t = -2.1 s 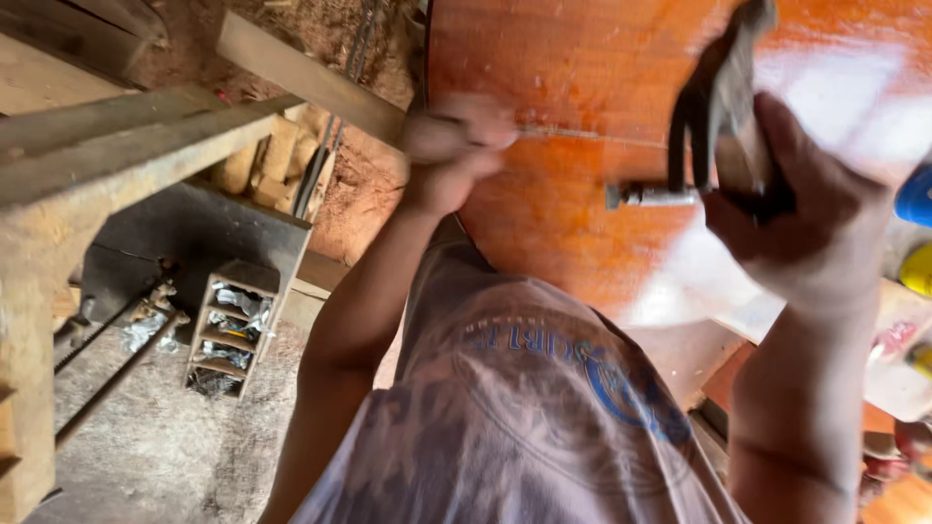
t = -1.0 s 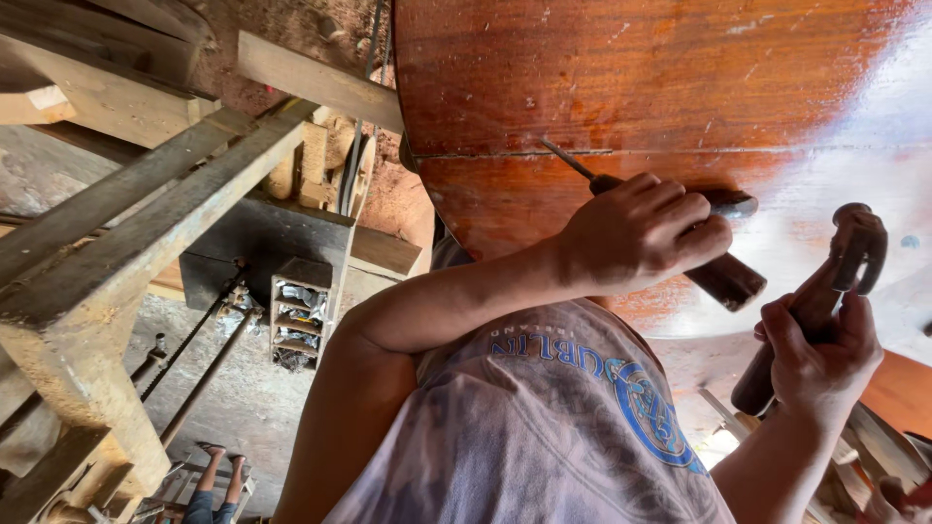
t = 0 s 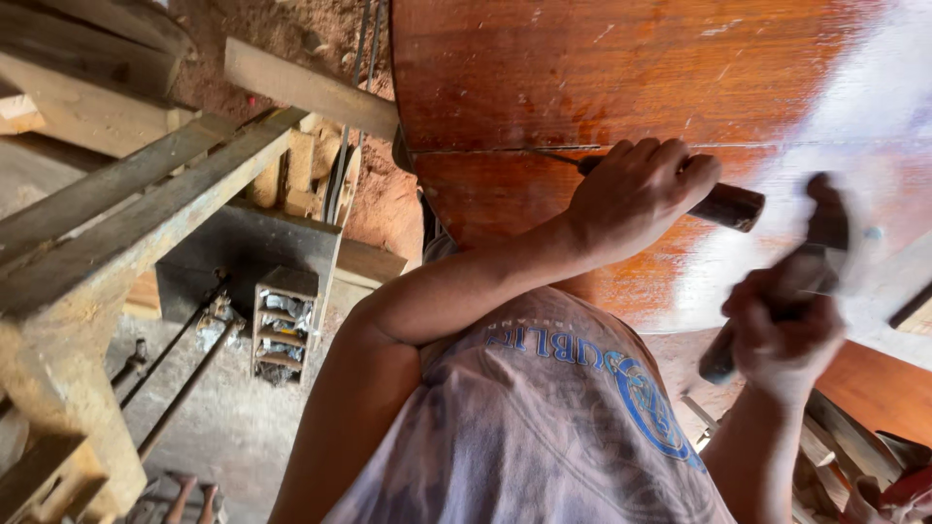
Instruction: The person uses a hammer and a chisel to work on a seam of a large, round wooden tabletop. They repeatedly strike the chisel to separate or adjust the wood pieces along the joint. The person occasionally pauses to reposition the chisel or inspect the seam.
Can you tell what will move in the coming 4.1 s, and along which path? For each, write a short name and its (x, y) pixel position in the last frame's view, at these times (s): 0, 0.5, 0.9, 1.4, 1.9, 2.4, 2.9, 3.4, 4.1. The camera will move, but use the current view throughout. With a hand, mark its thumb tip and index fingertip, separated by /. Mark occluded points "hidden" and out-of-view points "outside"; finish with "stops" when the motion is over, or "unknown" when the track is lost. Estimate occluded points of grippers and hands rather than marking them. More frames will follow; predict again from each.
claw hammer with wooden handle: (798, 277) (747, 268) (762, 271) (756, 277) (773, 282) (712, 262) (781, 275) (742, 281) (715, 232)
long chisel with dark wooden handle: (663, 189) (664, 186) (631, 192) (606, 217) (638, 201) (632, 186) (569, 206) (349, 194) (558, 174)
left hand: (689, 185)/(698, 171) (679, 180)/(685, 168) (647, 195)/(639, 185) (652, 215)/(653, 212) (677, 201)/(689, 188) (658, 176)/(671, 167) (597, 214)/(592, 206) (359, 236)/(329, 236) (581, 185)/(571, 177)
right hand: (743, 289)/(765, 285) (726, 271)/(760, 243) (723, 281)/(757, 246) (717, 285)/(752, 249) (734, 289)/(772, 251) (691, 278)/(724, 247) (722, 282)/(739, 271) (697, 292)/(719, 283) (658, 266)/(701, 214)

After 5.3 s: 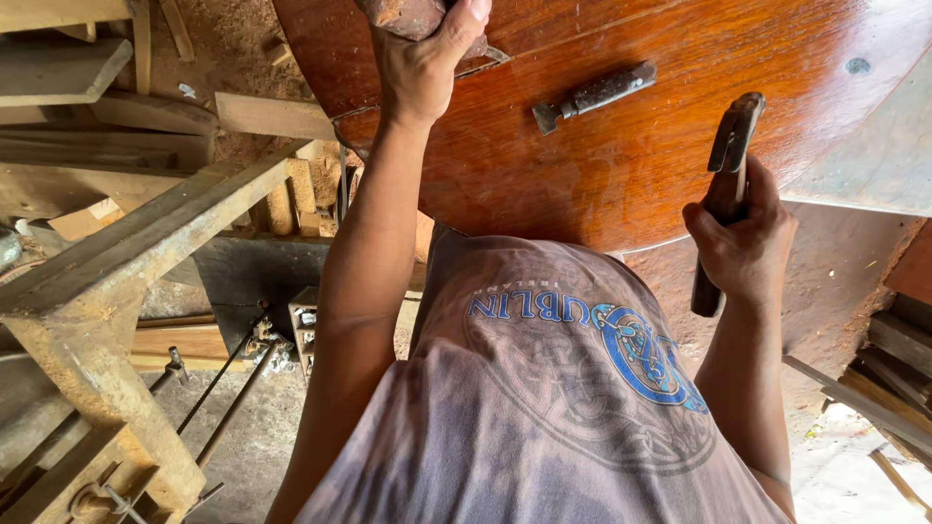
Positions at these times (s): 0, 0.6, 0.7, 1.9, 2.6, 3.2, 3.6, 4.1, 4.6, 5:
claw hammer with wooden handle: (725, 189) (624, 109) (647, 103) (731, 236) (785, 216) (768, 280) (690, 197) (670, 189) (641, 78) (644, 84)
long chisel with dark wooden handle: (408, 15) (594, 83) (578, 84) outside (853, 156) (893, 180) stops
short chisel with worn gray handle: (597, 95) (597, 95) (597, 95) (597, 95) (491, 95) (370, 40) (507, 8) (517, 13) (526, 40) (532, 44)
left hand: (477, 14)/(467, 2) (603, 74)/(595, 40) (593, 65)/(588, 40) (729, 167)/(728, 143) (487, 121)/(476, 56) (425, 83)/(404, 40) (528, 63)/(519, 17) (537, 59)/(525, 33) (551, 78)/(565, 20) (546, 89)/(563, 40)
right hand: (696, 208)/(729, 164) (664, 151)/(698, 54) (672, 149)/(707, 42) (680, 239)/(734, 212) (773, 201)/(802, 188) (789, 236)/(793, 232) (661, 211)/(687, 171) (635, 208)/(676, 145) (653, 121)/(686, 48) (683, 112)/(691, 102)

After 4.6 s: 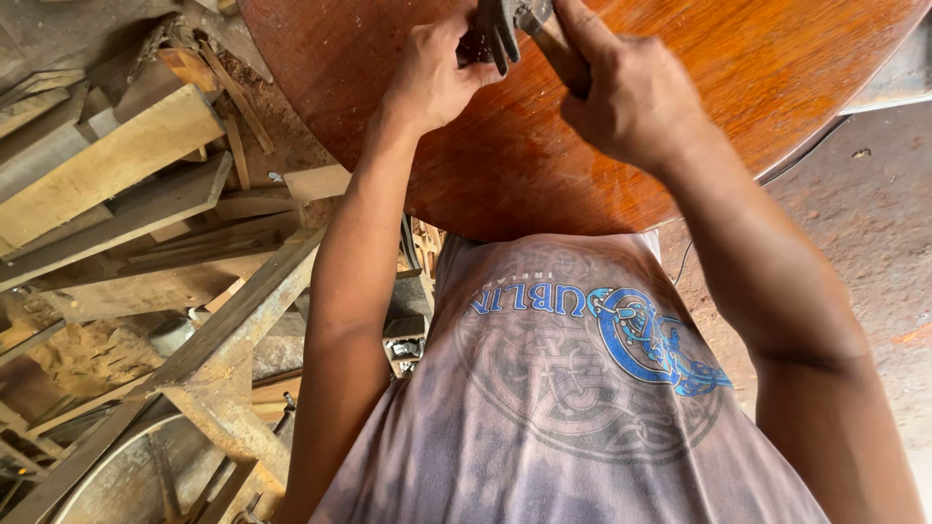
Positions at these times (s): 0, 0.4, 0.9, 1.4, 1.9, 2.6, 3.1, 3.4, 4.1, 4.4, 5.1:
claw hammer with wooden handle: (550, 41) (567, 42) (655, 66) (645, 105) (612, 43) (644, 81) (622, 86) (527, 76) (657, 109) (663, 108) (554, 65)
short chisel with worn gray handle: (472, 44) (478, 46) (418, 43) (464, 26) (493, 31) (398, 77) (465, 55) (458, 84) (471, 22) (466, 26) (480, 69)
left hand: (507, 68)/(494, 10) (507, 79)/(501, 29) (455, 86)/(445, 73) (492, 64)/(472, 39) (511, 67)/(500, 22) (441, 88)/(430, 71) (492, 84)/(475, 59) (493, 92)/(471, 62) (497, 55)/(485, 34) (489, 54)/(475, 31) (505, 81)/(494, 27)
right hand: (589, 75)/outside (623, 51)/(623, 39) (632, 115)/(648, 13) (619, 145)/(648, 43) (611, 58)/(628, 49) (632, 114)/(647, 17) (619, 129)/(634, 24) (565, 117)/(553, 37) (627, 149)/(657, 62) (631, 146)/(668, 60) (576, 88)/(566, 16)

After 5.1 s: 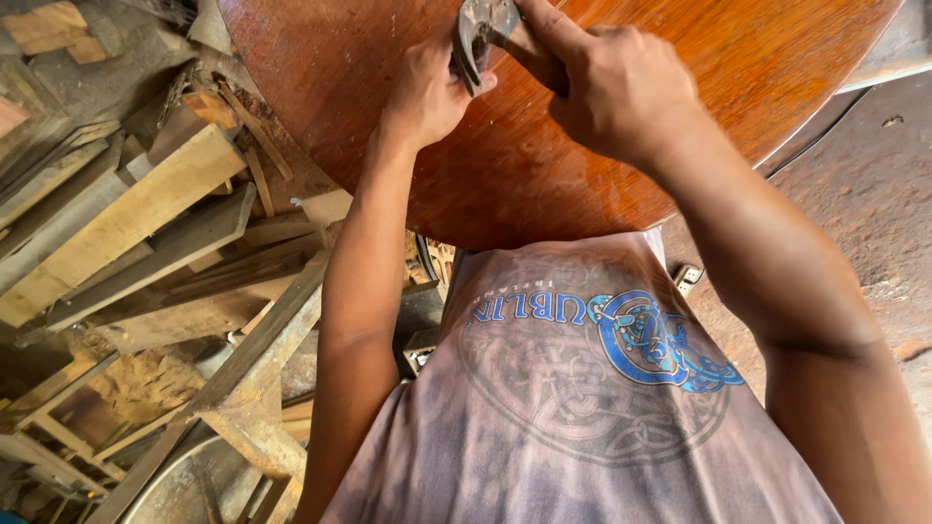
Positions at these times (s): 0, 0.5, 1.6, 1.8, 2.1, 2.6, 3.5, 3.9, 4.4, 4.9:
claw hammer with wooden handle: (532, 51) (568, 22) (632, 68) (637, 60) (536, 30) (547, 48) (641, 51) (532, 22) (629, 51) (638, 46)
short chisel with worn gray handle: (466, 63) (475, 50) (445, 31) (453, 29) (461, 54) (463, 63) (454, 29) (461, 57) (439, 47) (454, 30)
left hand: (495, 73)/(480, 20) (498, 78)/(483, 35) (478, 58)/(466, 29) (486, 62)/(473, 35) (494, 62)/(481, 20) (498, 75)/(481, 41) (486, 61)/(474, 31) (500, 68)/(484, 32) (474, 66)/(464, 52) (486, 58)/(475, 34)
right hand: (557, 72)/(539, 1) (580, 83)/(568, 23) (618, 115)/(638, 10) (623, 100)/(642, 4) (579, 68)/(572, 18) (596, 63)/(599, 39) (631, 88)/(636, 3) (580, 54)/(566, 9) (621, 93)/outside (627, 90)/(633, 5)

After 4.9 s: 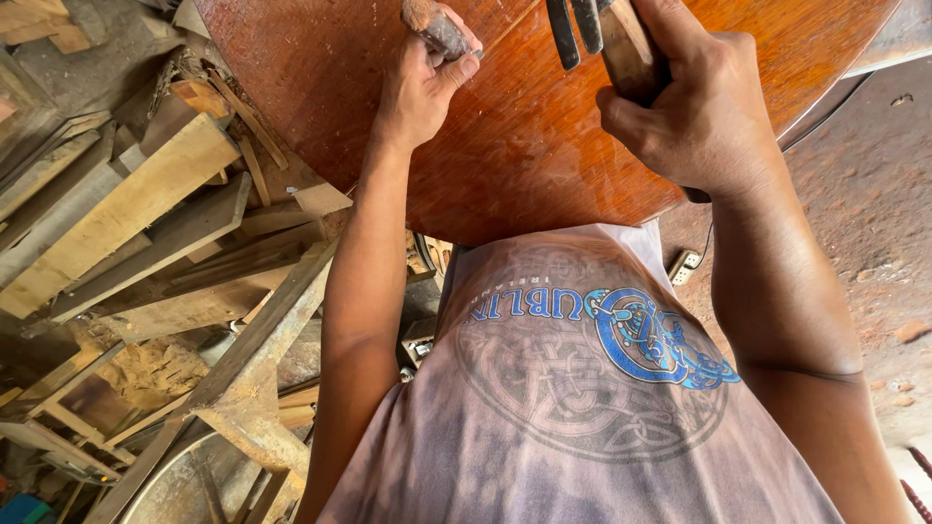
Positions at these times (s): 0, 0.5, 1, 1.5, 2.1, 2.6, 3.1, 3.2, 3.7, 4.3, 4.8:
claw hammer with wooden handle: (628, 51) (518, 57) (627, 61) (632, 55) (619, 47) (588, 47) (612, 58) (614, 58) (512, 72) (604, 49) (640, 63)
short chisel with worn gray handle: (441, 31) (445, 31) (450, 32) (449, 27) (466, 29) (445, 43) (457, 27) (455, 27) (465, 66) (409, 37) (457, 16)
left hand: (475, 59)/(463, 34) (490, 67)/(474, 19) (477, 59)/(465, 34) (481, 56)/(473, 24) (496, 59)/(485, 33) (478, 61)/(469, 44) (490, 54)/(480, 30) (489, 57)/(481, 31) (496, 61)/(484, 23) (454, 53)/(443, 31) (490, 46)/(480, 16)
right hand: (617, 96)/(621, 9) (559, 88)/outside (621, 102)/outside (624, 100)/outside (614, 88)/(622, 11) (596, 87)/outside (610, 107)/outside (610, 106)/outside (558, 96)/(524, 7) (615, 95)/outside (635, 107)/outside

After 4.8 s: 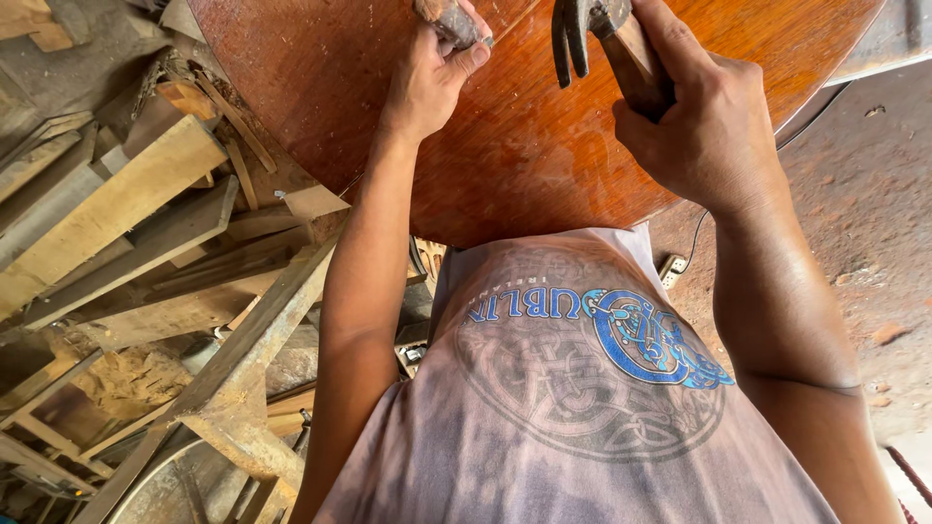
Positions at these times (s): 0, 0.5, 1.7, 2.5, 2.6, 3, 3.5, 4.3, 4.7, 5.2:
claw hammer with wooden handle: (633, 65) (637, 51) (633, 71) (631, 72) (633, 69) (531, 47) (626, 62) (637, 58) (531, 42) (549, 42)
left hand: (484, 50)/(474, 21) (483, 51)/(470, 17) (471, 53)/(462, 25) (486, 45)/(475, 16) (493, 44)/(479, 17) (496, 55)/(488, 18) (477, 42)/(469, 24) (492, 37)/(487, 12) (502, 42)/(500, 20) (511, 40)/(503, 22)
right hand: (629, 109)/(641, 0) (635, 88)/(643, 19) (629, 110)/(645, 6) (622, 114)/(636, 6) (626, 106)/(639, 2) (574, 84)/(548, 8) (620, 108)/(624, 3) (628, 102)/outside (583, 80)/(561, 6) (596, 76)/(579, 6)

